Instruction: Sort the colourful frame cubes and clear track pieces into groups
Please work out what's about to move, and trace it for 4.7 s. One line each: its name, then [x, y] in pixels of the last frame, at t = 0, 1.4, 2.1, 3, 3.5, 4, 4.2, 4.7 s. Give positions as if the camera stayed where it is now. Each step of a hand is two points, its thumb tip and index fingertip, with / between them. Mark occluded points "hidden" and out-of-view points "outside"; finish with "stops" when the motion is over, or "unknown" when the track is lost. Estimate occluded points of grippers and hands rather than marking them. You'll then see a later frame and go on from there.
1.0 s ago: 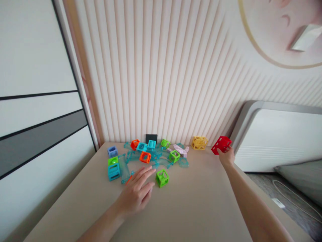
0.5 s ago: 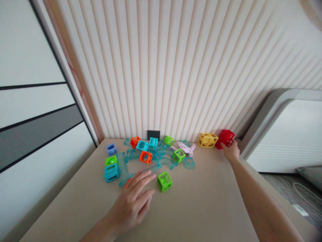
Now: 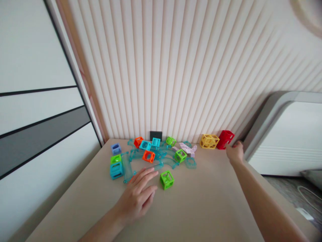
orange frame cube: hidden [138, 186] [140, 192] [144, 189] [147, 183] [147, 181] [141, 171] [137, 167]
left hand: [150, 190]/[157, 190] [140, 171]/[143, 167] [143, 176]/[150, 167] [144, 178]/[150, 169] [147, 187]/[152, 172] [150, 188]/[151, 175] [142, 174]/[142, 168] [138, 169]/[137, 167]
right hand: [225, 142]/[234, 140] [159, 186]/[155, 182] [141, 205]/[136, 189] [148, 195]/[144, 192] [152, 191]/[149, 190] [152, 189]/[150, 187] [155, 180]/[153, 171] [146, 158]/[147, 158]

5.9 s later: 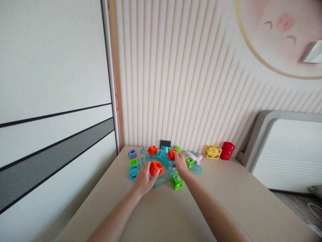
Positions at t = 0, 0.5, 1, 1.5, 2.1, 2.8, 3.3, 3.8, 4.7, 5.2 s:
orange frame cube: [156, 169] [156, 169] [158, 171] [159, 175] [159, 177] [157, 170] [157, 169] [158, 169] stops
orange frame cube: [172, 155] [172, 153] [170, 159] [175, 157] [178, 160] [174, 166] [169, 167] [169, 168] [173, 167] [169, 170]
left hand: [158, 169]/[155, 167] [159, 170]/[156, 167] [160, 174]/[159, 165] [160, 177]/[161, 172] [161, 178]/[159, 171] [160, 173]/[158, 166] [158, 172]/[156, 163] [159, 172]/[155, 158] [158, 170]/[154, 156] [158, 168]/[154, 156]
right hand: [174, 151]/[170, 154] [173, 150]/[170, 152] [173, 153]/[169, 156] [178, 154]/[175, 156] [183, 157]/[178, 158] [174, 168]/[169, 168] [170, 172]/[165, 169] [170, 172]/[164, 171] [171, 172]/[165, 169] [166, 177]/[162, 168]

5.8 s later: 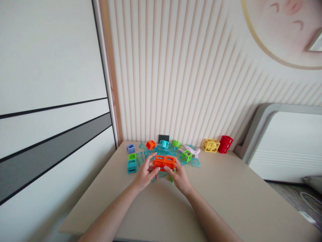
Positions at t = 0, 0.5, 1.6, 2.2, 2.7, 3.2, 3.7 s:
orange frame cube: [159, 163] [160, 163] [160, 164] [160, 164] [167, 158] [164, 161] [162, 162]
orange frame cube: [170, 163] [170, 164] [171, 164] [171, 163] [178, 161] [174, 162] [173, 163]
left hand: [159, 167]/[156, 154] [160, 169]/[158, 156] [159, 168]/[158, 158] [159, 170]/[158, 158] [151, 145]/[149, 138] [151, 147]/[151, 144] [151, 145]/[151, 140]
right hand: [165, 167]/[162, 164] [163, 168]/[162, 165] [165, 170]/[162, 165] [166, 168]/[163, 164] [172, 161]/[169, 159] [167, 164]/[165, 163] [166, 166]/[163, 164]

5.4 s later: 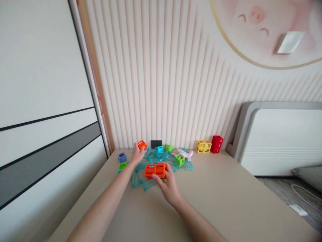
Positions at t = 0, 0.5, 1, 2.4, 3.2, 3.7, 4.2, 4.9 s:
orange frame cube: [150, 171] [150, 172] [149, 172] [160, 164] [159, 168] [155, 167] stops
orange frame cube: [160, 170] [160, 170] [159, 172] [171, 166] [169, 168] [166, 168] stops
orange frame cube: [142, 145] [142, 146] hidden [144, 147] [148, 168] [144, 166] [141, 166] [143, 165]
right hand: [154, 174]/[151, 173] [153, 175]/[151, 173] [153, 176]/[151, 174] [165, 164]/[162, 163] [164, 164]/[163, 165] [158, 170]/[157, 166] [156, 175]/[155, 171] [156, 176]/[155, 172]

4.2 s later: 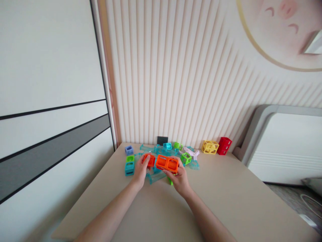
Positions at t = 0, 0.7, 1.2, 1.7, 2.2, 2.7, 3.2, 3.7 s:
orange frame cube: [162, 162] [162, 162] [161, 165] [162, 167] [162, 169] [163, 167] [167, 166] [162, 173]
orange frame cube: [173, 165] [173, 165] [172, 165] [174, 167] [173, 168] [174, 164] [175, 158] [165, 162]
orange frame cube: [149, 161] [152, 159] [150, 164] [152, 167] [151, 169] [152, 168] [160, 175] [160, 182]
left hand: [150, 155]/[151, 154] [157, 166]/[152, 152] [158, 170]/[149, 158] [159, 172]/[154, 161] [160, 175]/[154, 163] [160, 174]/[154, 159] [158, 170]/[158, 156] [160, 168]/[161, 163]
right hand: [165, 170]/[163, 167] [164, 171]/[163, 167] [165, 172]/[163, 169] [168, 171]/[165, 167] [169, 173]/[165, 171] [169, 170]/[167, 166] [174, 162]/[177, 155] [167, 171]/[169, 156]

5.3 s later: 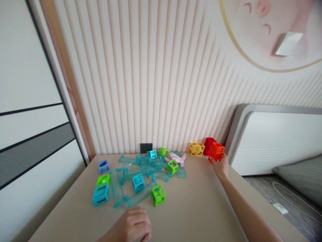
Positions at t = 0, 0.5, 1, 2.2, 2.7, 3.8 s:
left hand: [148, 233]/[148, 240] [151, 237]/outside [143, 213]/[142, 220] [150, 214]/[144, 224] [151, 215]/[145, 225] [94, 175]/[95, 181]
right hand: [212, 157]/[219, 152] [212, 158]/[219, 155] [216, 164]/[222, 158] [171, 185]/[166, 190] [170, 187]/[165, 191] [169, 188]/[164, 193]

